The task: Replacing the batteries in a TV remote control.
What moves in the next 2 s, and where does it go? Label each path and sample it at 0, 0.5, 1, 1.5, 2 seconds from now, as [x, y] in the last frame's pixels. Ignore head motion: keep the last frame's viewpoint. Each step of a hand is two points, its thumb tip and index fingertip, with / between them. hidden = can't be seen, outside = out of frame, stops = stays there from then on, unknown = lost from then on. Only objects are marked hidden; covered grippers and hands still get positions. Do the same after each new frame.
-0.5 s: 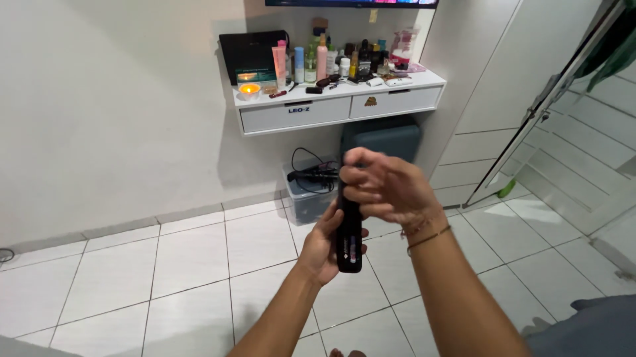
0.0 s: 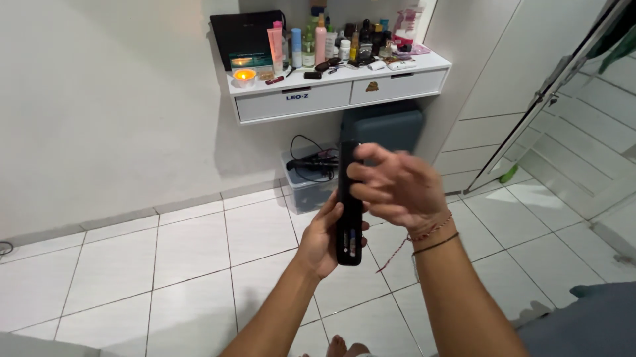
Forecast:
black TV remote control: [349, 204] [343, 172] [345, 138] [352, 131] [352, 132]
left hand: [338, 203]/[347, 183] [331, 165]/[343, 153] [338, 134]/[344, 121] [348, 127]/[351, 118] [358, 133]/[350, 118]
right hand: [409, 154]/[374, 159] [353, 126]/[336, 132] [388, 97]/[362, 101] [370, 135]/[364, 142] [354, 158]/[352, 166]

